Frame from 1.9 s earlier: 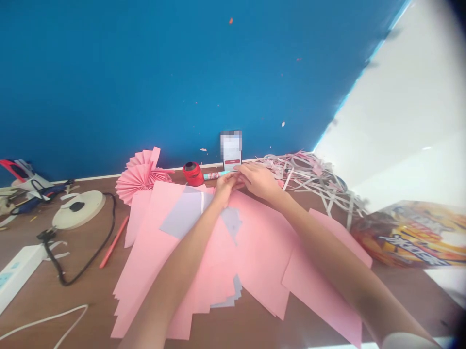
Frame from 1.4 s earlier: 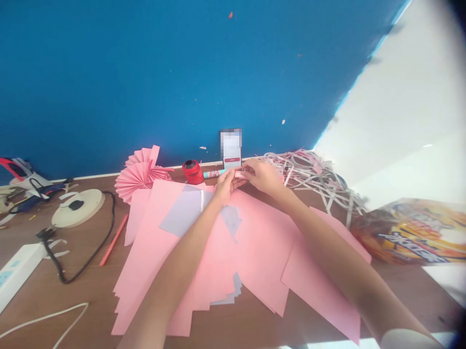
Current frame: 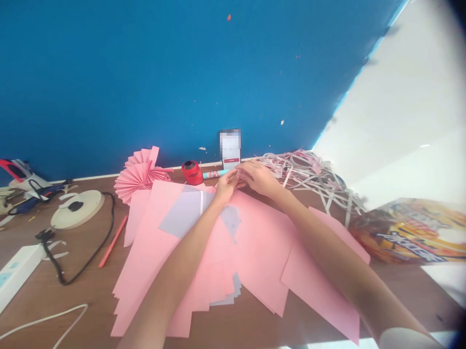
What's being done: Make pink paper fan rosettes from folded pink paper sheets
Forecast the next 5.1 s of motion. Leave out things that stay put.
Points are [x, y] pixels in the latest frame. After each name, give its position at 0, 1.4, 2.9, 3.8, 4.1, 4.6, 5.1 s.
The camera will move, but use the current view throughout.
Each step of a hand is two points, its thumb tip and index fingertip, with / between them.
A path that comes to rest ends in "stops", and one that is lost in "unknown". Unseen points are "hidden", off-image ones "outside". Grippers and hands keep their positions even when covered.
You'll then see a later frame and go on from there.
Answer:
right hand: [243, 173]/[235, 172] [245, 174]/[235, 168] [245, 175]/[236, 167] [245, 172]/[239, 165] [245, 174]/[238, 168] [251, 179]/[242, 176] [251, 178]/[246, 175]

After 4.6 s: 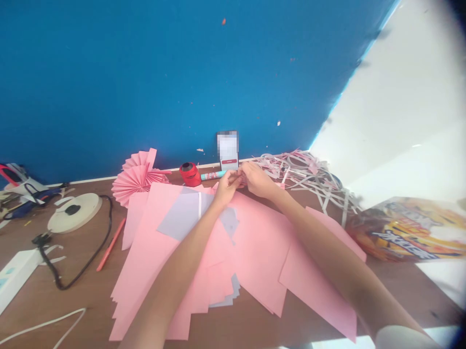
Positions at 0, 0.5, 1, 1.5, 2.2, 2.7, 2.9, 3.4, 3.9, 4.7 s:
right hand: [249, 180]/[240, 177] [249, 179]/[243, 176] [247, 177]/[242, 175] [251, 182]/[241, 180] [243, 175]/[239, 179] [243, 174]/[241, 178] [242, 176]/[239, 176] [240, 176]/[240, 177] [242, 173]/[241, 177] [250, 168]/[250, 173]

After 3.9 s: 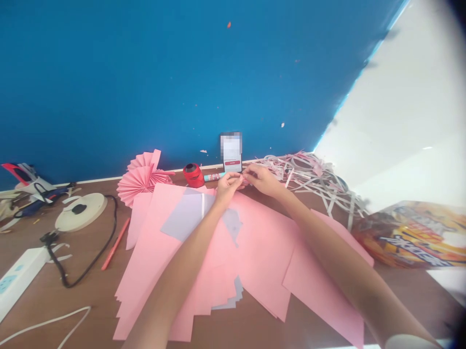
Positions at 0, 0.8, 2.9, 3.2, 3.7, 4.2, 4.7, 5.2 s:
pink pleated paper fan: [242, 179] [246, 179] [243, 169] [245, 170] stops
white tape backing strip: hidden [250, 174] [288, 183] [286, 192] [286, 192] [286, 192] [286, 192] hidden
left hand: [244, 178]/[240, 177] [243, 178]/[238, 175] [222, 171]/[220, 171] [224, 170]/[224, 171] [221, 169]/[228, 171] [236, 173]/[233, 174] [242, 179]/[234, 170] [243, 179]/[237, 175]
right hand: [246, 174]/[245, 179] [254, 170]/[253, 175] [296, 156]/[286, 153] [262, 158]/[256, 156] [256, 168]/[256, 165] [256, 171]/[253, 159] [254, 166]/[255, 153] [253, 173]/[255, 158]

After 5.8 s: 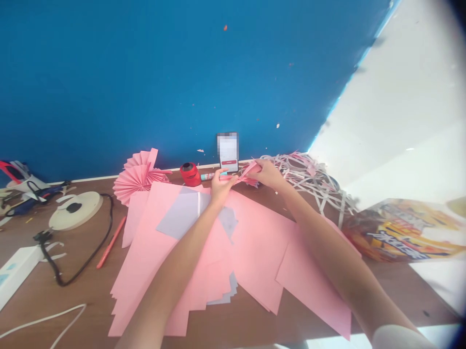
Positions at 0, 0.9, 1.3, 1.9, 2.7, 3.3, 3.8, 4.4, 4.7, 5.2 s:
left hand: [236, 176]/[228, 171] [239, 182]/[235, 173] [242, 181]/[234, 174] [233, 179]/[229, 171] [238, 180]/[234, 167] [241, 181]/[240, 181] [237, 182]/[238, 174] [237, 180]/[234, 170] [237, 179]/[235, 174] [237, 178]/[235, 179]

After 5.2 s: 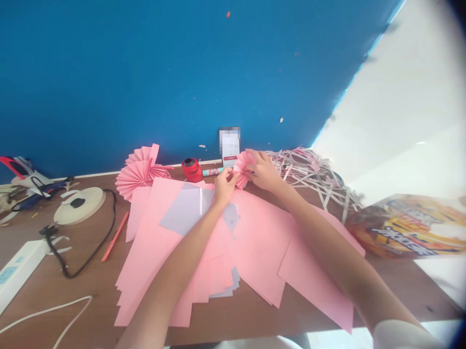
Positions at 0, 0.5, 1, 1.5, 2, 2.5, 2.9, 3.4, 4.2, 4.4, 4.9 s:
pink pleated paper fan: [243, 167] [242, 168] [243, 169] [244, 167] [243, 172] [243, 173] [240, 175] [245, 178] [244, 181] [244, 180] [237, 174]
left hand: [239, 174]/[237, 175] [241, 174]/[237, 179] [235, 169]/[238, 167] [239, 170]/[238, 166] [236, 169]/[233, 163] [237, 169]/[236, 167] [238, 171]/[238, 169] [239, 171]/[238, 170] [241, 171]/[238, 173] [240, 173]/[238, 173] [229, 166]/[229, 169]

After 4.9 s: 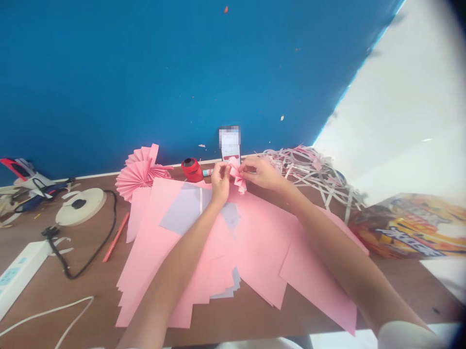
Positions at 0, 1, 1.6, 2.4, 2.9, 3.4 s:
pink pleated paper fan: [237, 174] [239, 170] [248, 157] [237, 162] [229, 159] [233, 163]
left hand: [229, 166]/[229, 168] [238, 172]/[238, 172] [231, 167]/[233, 168] [239, 171]/[236, 168] [233, 168]/[231, 168] [231, 168]/[232, 169]
right hand: [243, 172]/[241, 175] [247, 172]/[249, 177] [248, 164]/[246, 167] [247, 163]/[244, 165] [244, 167]/[246, 165] [251, 165]/[247, 162]

